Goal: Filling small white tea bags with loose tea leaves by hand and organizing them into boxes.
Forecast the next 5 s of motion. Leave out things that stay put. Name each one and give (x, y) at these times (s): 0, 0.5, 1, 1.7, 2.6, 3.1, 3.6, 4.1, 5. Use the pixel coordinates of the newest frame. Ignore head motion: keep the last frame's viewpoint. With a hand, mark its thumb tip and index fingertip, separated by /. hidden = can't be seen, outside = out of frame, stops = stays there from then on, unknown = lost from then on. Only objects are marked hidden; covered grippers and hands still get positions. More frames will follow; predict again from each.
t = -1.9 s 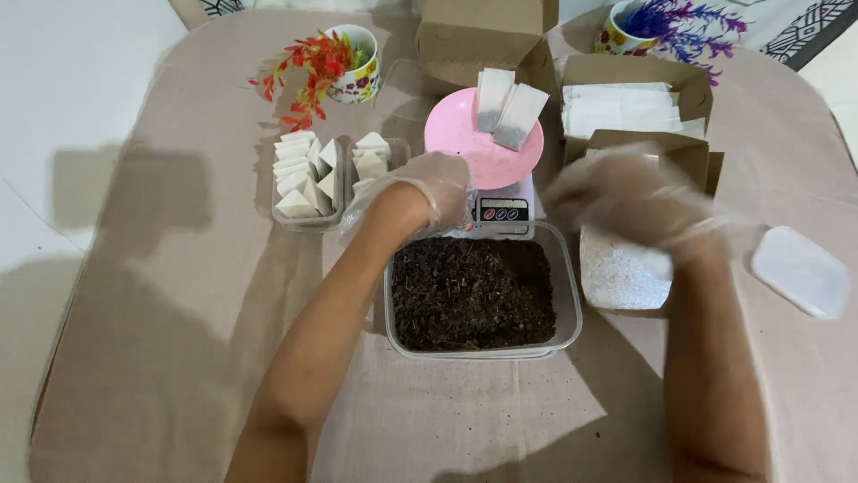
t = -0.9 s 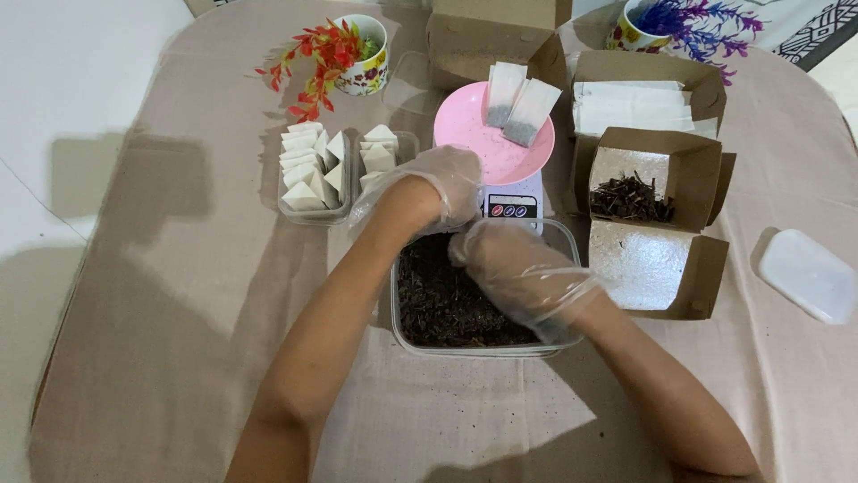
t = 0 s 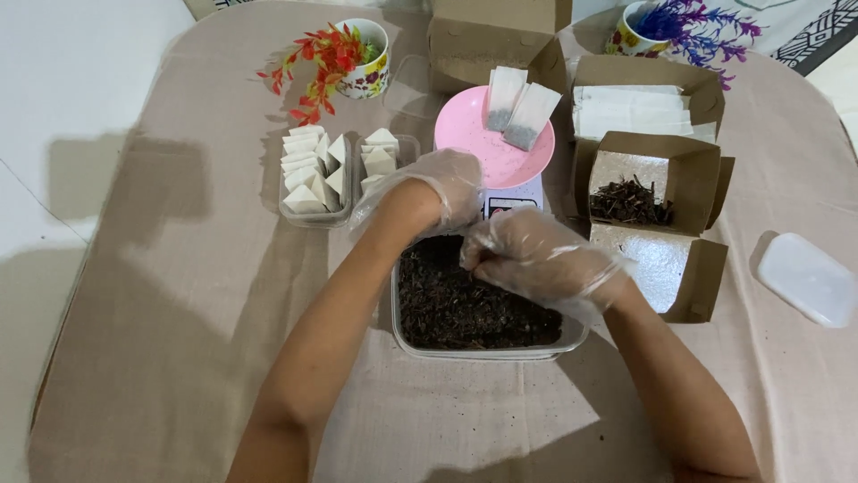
left hand: (469, 208)/(468, 205) (470, 209)/(460, 209) (448, 206)/(436, 206) (456, 213)/(451, 201) (528, 137)/(524, 178) (459, 118)/(564, 151) (504, 231)/(490, 236) (496, 224)/(496, 242) (493, 245)/(489, 244)
right hand: (478, 260)/(457, 260) (523, 243)/(510, 231) (671, 170)/(652, 167) (469, 279)/(470, 275) (518, 260)/(498, 261) (599, 242)/(555, 231) (651, 213)/(602, 186) (621, 183)/(598, 177) (511, 268)/(514, 289)

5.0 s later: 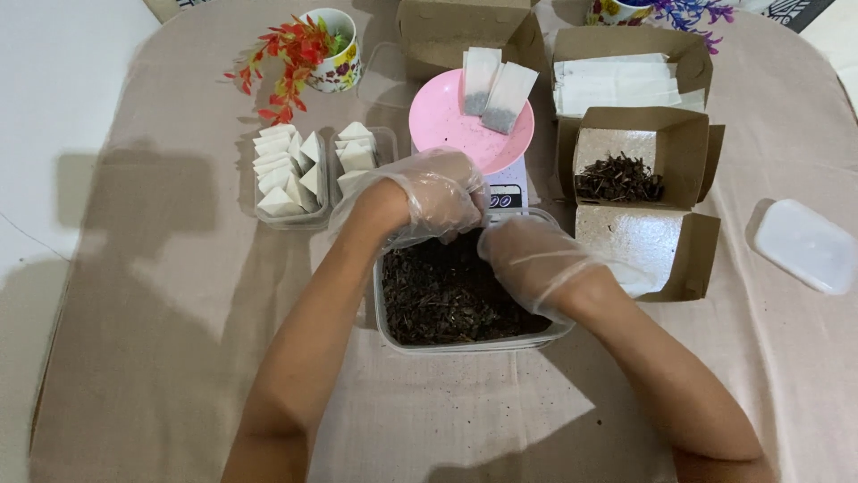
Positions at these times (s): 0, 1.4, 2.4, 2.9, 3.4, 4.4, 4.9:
left hand: (475, 234)/(472, 234) (477, 234)/(467, 231) (475, 230)/(467, 226) (477, 228)/(467, 225) (474, 223)/(465, 225) (466, 221)/(467, 225) (468, 214)/(466, 217)
right hand: (496, 257)/(501, 278) (528, 266)/(518, 271) (511, 275)/(514, 276) (496, 255)/(496, 268) (516, 309)/(520, 299) (521, 262)/(511, 259) (493, 253)/(483, 250)

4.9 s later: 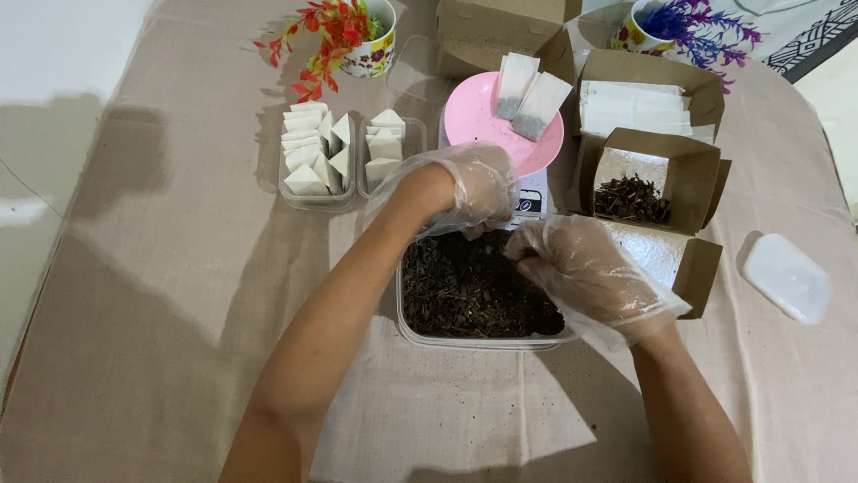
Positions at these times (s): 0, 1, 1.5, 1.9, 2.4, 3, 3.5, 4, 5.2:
left hand: (499, 216)/(494, 219) (500, 210)/(501, 224) (504, 211)/(504, 226) (505, 224)/(504, 228) (507, 219)/(505, 227) (500, 217)/(500, 235) (514, 233)/(501, 236) (516, 224)/(513, 228) (515, 223)/(511, 229)
right hand: (521, 256)/(510, 252) (647, 203)/(632, 171) (660, 179)/(652, 173) (548, 255)/(531, 265) (549, 268)/(535, 275) (555, 262)/(527, 273) (491, 267)/(496, 271) (505, 268)/(504, 280) (532, 282)/(536, 283)

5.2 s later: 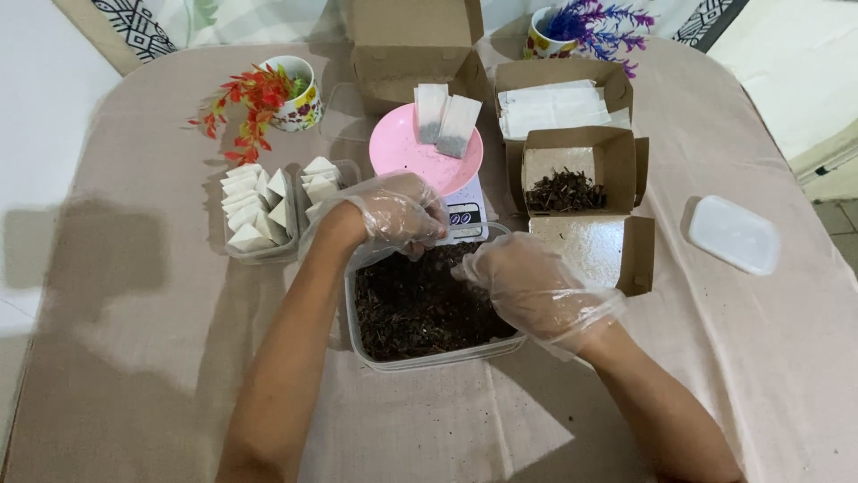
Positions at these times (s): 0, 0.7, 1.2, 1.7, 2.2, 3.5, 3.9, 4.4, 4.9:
empty white tea bag: hidden hidden hidden (585, 38) (546, 115) (456, 149) (484, 152) (500, 154) (496, 148)
left hand: (440, 238)/(441, 244) (437, 235)/(437, 241) (432, 241)/(439, 241) (440, 230)/(443, 231) (502, 180)/(498, 142) (418, 145)/(427, 131) (443, 152)/(458, 148) (442, 164)/(479, 148) (504, 173)/(504, 164)
right hand: (469, 290)/(477, 289) (521, 122)/(539, 105) (542, 111)/(552, 103) (601, 41)/(604, 26) (563, 117)/(567, 123) (467, 189)/(468, 156) (500, 175)/(511, 167) (500, 163)/(520, 168) (508, 162)/(518, 156)

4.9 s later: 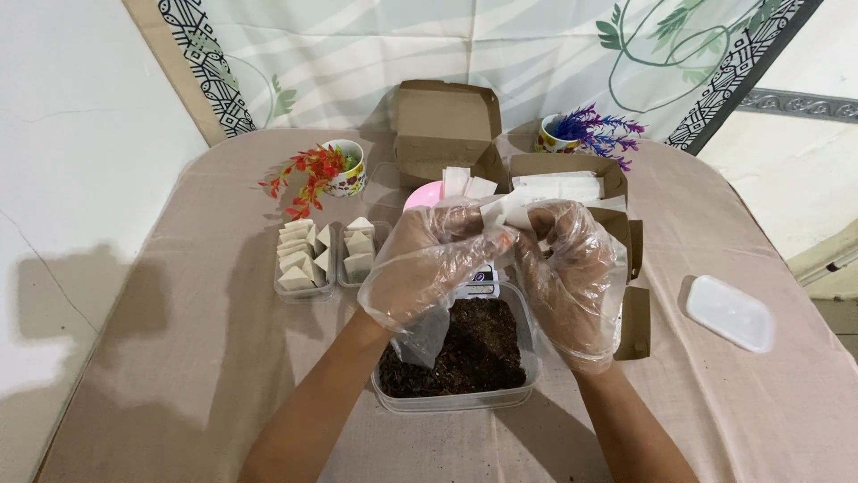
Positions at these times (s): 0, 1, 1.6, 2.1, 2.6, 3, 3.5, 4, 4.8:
empty white tea bag: (505, 212) (507, 218) (498, 236) (486, 273) (503, 222) (495, 209) (498, 213) (495, 220) (493, 224)
left hand: (511, 229)/(511, 224) (491, 229)/(496, 224) (479, 225)/(483, 216) (491, 231)/(487, 223) (504, 248)/(498, 244) (499, 247)/(499, 223) (507, 248)/(504, 229) (500, 249)/(502, 232) (506, 252)/(502, 239)
right hand: (513, 222)/(521, 218) (500, 222)/(516, 222) (483, 263)/(486, 262) (508, 248)/(501, 237) (524, 234)/(526, 230) (514, 237)/(511, 225) (508, 248)/(513, 237) (514, 247)/(513, 237) (499, 264)/(505, 236)

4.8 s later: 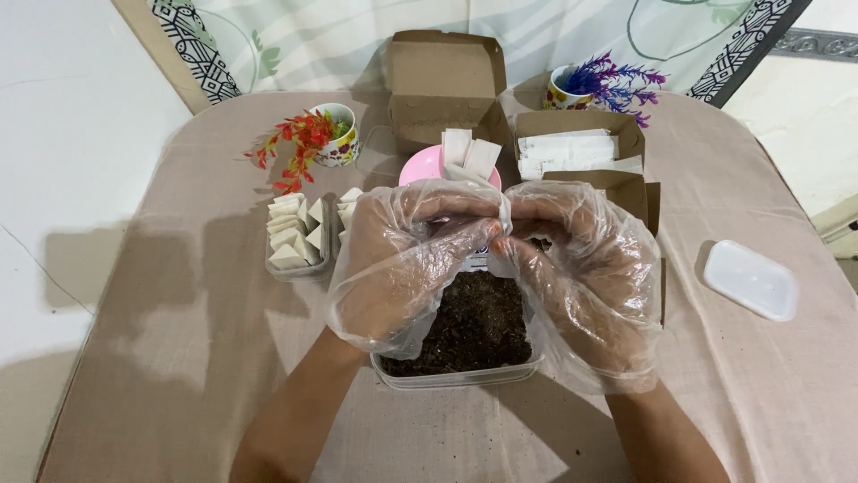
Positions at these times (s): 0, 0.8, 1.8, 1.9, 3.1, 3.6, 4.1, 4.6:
empty white tea bag: (488, 196) (498, 203) (502, 206) (506, 204) (524, 201) (498, 179) stops
left hand: (503, 229)/(499, 213) (499, 228)/(502, 210) (485, 222)/(493, 218) (494, 226)/(488, 246) (482, 207)/(505, 195) (471, 183)/(472, 182) (472, 183)/(479, 178) (461, 190)/(471, 183)
right hand: (495, 244)/(502, 210) (518, 225)/(519, 210) (514, 228)/(524, 203) (535, 216)/(533, 204) (507, 233)/(541, 181) (514, 214)/(525, 202) (530, 212)/(531, 188) (574, 200)/(558, 199)

